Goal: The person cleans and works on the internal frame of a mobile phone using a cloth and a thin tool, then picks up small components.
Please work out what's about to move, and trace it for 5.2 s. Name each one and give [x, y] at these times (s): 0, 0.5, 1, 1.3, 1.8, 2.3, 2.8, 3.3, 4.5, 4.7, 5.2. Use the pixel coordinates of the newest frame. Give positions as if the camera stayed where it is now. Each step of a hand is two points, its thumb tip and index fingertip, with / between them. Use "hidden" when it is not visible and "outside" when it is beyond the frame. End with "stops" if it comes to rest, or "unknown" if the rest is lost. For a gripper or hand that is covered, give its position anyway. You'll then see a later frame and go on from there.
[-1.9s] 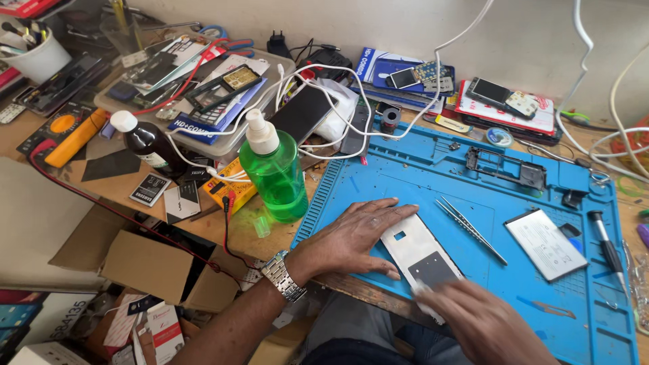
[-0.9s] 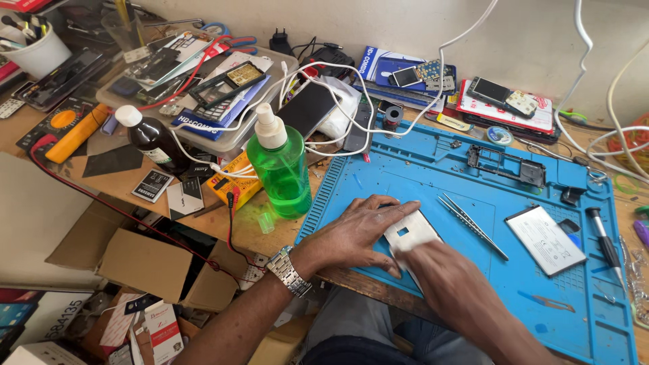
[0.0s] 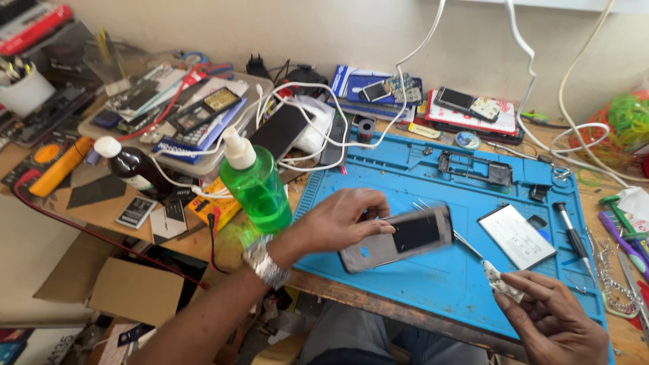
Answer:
white phone internal frame: [396, 238] [380, 241] [379, 241] [379, 240] [379, 245] [379, 246] [378, 251] [377, 245] [371, 230] [384, 231] [396, 235]
crumpled white cloth: [499, 282] [397, 257] [399, 266] [401, 271] hidden hidden hidden [464, 216] [459, 212] stops
metal tweezers: [461, 238] [461, 238] [461, 238] [461, 238] [461, 238] [461, 238] [461, 238] [461, 238] [502, 254] [509, 257] [479, 252]
left hand: [393, 233]/[387, 215] [374, 237]/[372, 194] [373, 238]/[370, 192] [373, 236]/[368, 189] [372, 242]/[368, 196] [371, 243]/[358, 195] [371, 245]/[358, 196] [370, 235]/[362, 195] [412, 278]/[401, 257] [395, 264]/[401, 219] [389, 273]/[407, 234]
right hand: [505, 298]/[511, 278] [397, 266]/[400, 257] [401, 247]/[407, 247] [394, 277]/[402, 270] [399, 233]/[403, 234] [401, 214]/[404, 216] [389, 205]/[387, 202] [477, 214]/[476, 197] unknown

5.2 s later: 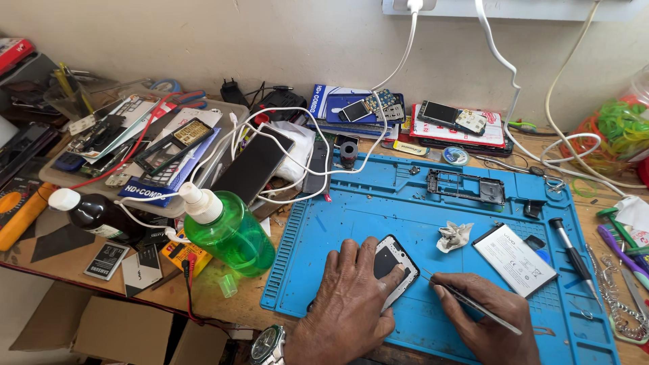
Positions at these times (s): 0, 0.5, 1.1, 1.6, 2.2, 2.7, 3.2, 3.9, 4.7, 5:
metal tweezers: [477, 306] [465, 310] [463, 312] [461, 313] [457, 314] [456, 314] [454, 325] [466, 335] [448, 289] [453, 293]
left hand: [383, 316]/[398, 270] [382, 318]/[398, 270] [382, 317]/[394, 279] [381, 319]/[396, 280] [380, 318]/[394, 277] [385, 319]/[391, 278] [385, 322]/[388, 282] [386, 323]/[390, 283] [390, 326]/[388, 281] [391, 329]/[388, 286]
right hand: [441, 294]/[438, 275] [435, 295]/[434, 275] [437, 295]/[434, 276] [434, 294]/[430, 272] [436, 290]/[432, 271] [436, 291]/[434, 273] [436, 294]/[433, 275] [444, 288]/[442, 272] [416, 275]/[424, 271] [415, 279]/[433, 282]

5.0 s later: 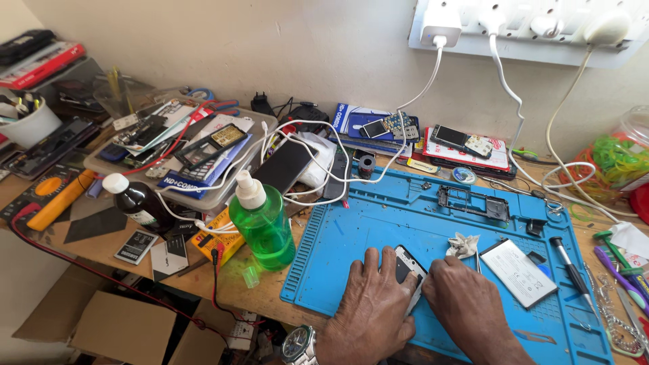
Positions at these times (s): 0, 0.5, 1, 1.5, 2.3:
white phone internal frame: [406, 276] [407, 279] [405, 280] [398, 276] [392, 280]
crumpled white cloth: [462, 245] [462, 245] [462, 245] [459, 250] [284, 173]
metal tweezers: [478, 262] [484, 260] [484, 259] [510, 298] [510, 298]
left hand: [406, 322]/[404, 282] [408, 320]/[411, 277] [408, 322]/[407, 278] [398, 311]/[411, 278] [302, 211]/[248, 162]
right hand: [427, 281]/[443, 285] [430, 284]/[442, 286] [449, 287]/[450, 291] [476, 289]/[468, 262] [291, 174]/[286, 165]

